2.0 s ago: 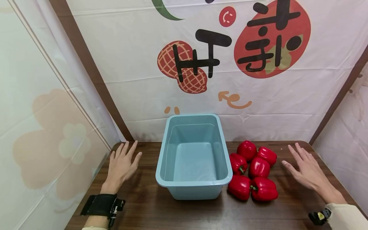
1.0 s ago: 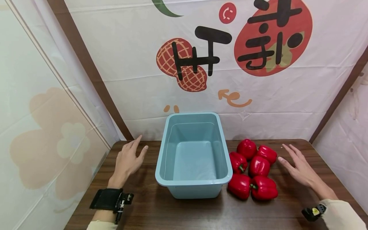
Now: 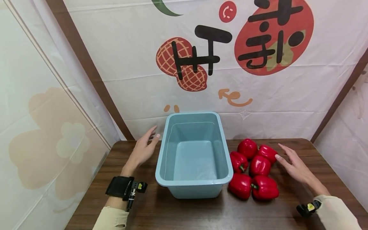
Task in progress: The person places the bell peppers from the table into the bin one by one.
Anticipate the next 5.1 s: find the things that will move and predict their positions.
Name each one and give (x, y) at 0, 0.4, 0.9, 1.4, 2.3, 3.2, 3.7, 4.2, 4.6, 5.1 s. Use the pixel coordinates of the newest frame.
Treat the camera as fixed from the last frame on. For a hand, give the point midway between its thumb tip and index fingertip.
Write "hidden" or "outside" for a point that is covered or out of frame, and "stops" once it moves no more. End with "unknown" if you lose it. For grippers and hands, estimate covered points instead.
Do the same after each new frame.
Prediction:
left hand: (151, 130) (160, 128) (166, 127) (166, 123) (169, 127) stops
right hand: (270, 150) (270, 150) (269, 150) (268, 149) (263, 145) (258, 145) (254, 146) stops

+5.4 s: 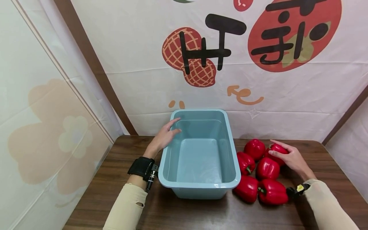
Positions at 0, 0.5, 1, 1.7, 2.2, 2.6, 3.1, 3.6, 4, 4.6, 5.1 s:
red bell pepper: (277, 153) (279, 152) (279, 147) (277, 144) (274, 141) (271, 139) (267, 136) (263, 132) (259, 130) (252, 128) (249, 127)
right hand: (264, 146) (266, 143) (267, 137) (264, 134) (260, 133) (257, 130) (253, 128) (250, 125) (245, 122) (238, 121) (235, 120)

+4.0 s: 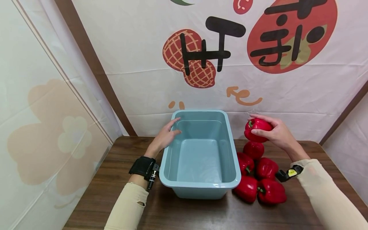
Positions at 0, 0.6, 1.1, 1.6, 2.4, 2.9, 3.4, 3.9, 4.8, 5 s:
red bell pepper: (258, 130) (252, 128) (249, 127) (244, 127) (233, 129) (229, 132) (224, 135) (220, 139) (218, 147) (218, 148)
right hand: (245, 122) (238, 122) (234, 121) (229, 120) (218, 125) (213, 127) (209, 130) (204, 135) (201, 145) (201, 146)

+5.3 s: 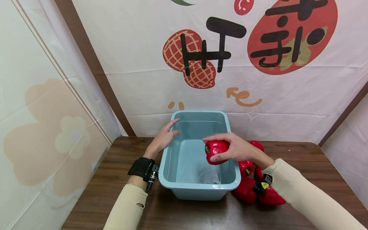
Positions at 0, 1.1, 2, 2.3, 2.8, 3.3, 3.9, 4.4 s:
red bell pepper: (217, 151) (215, 155) (215, 157) (215, 158) (215, 159) (214, 161) (214, 163) (213, 164)

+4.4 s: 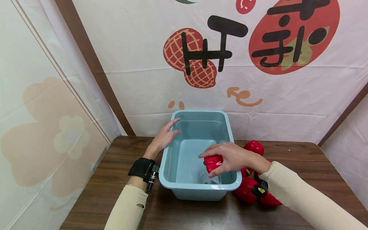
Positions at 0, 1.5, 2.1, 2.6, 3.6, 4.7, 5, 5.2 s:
red bell pepper: (214, 164) (203, 147) stops
right hand: (196, 167) (201, 156) (213, 151) (230, 146) (256, 159) (255, 162) stops

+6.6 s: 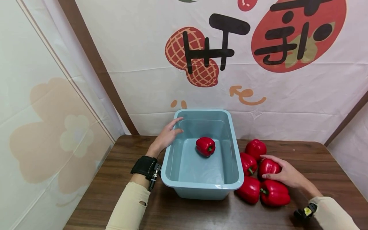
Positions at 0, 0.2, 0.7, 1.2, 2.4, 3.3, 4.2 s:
red bell pepper: (270, 169) (270, 169) (271, 168) (274, 165) (277, 159) (275, 153) (270, 150)
right hand: (255, 165) (255, 165) (257, 163) (259, 160) (261, 153) (260, 148) (256, 145)

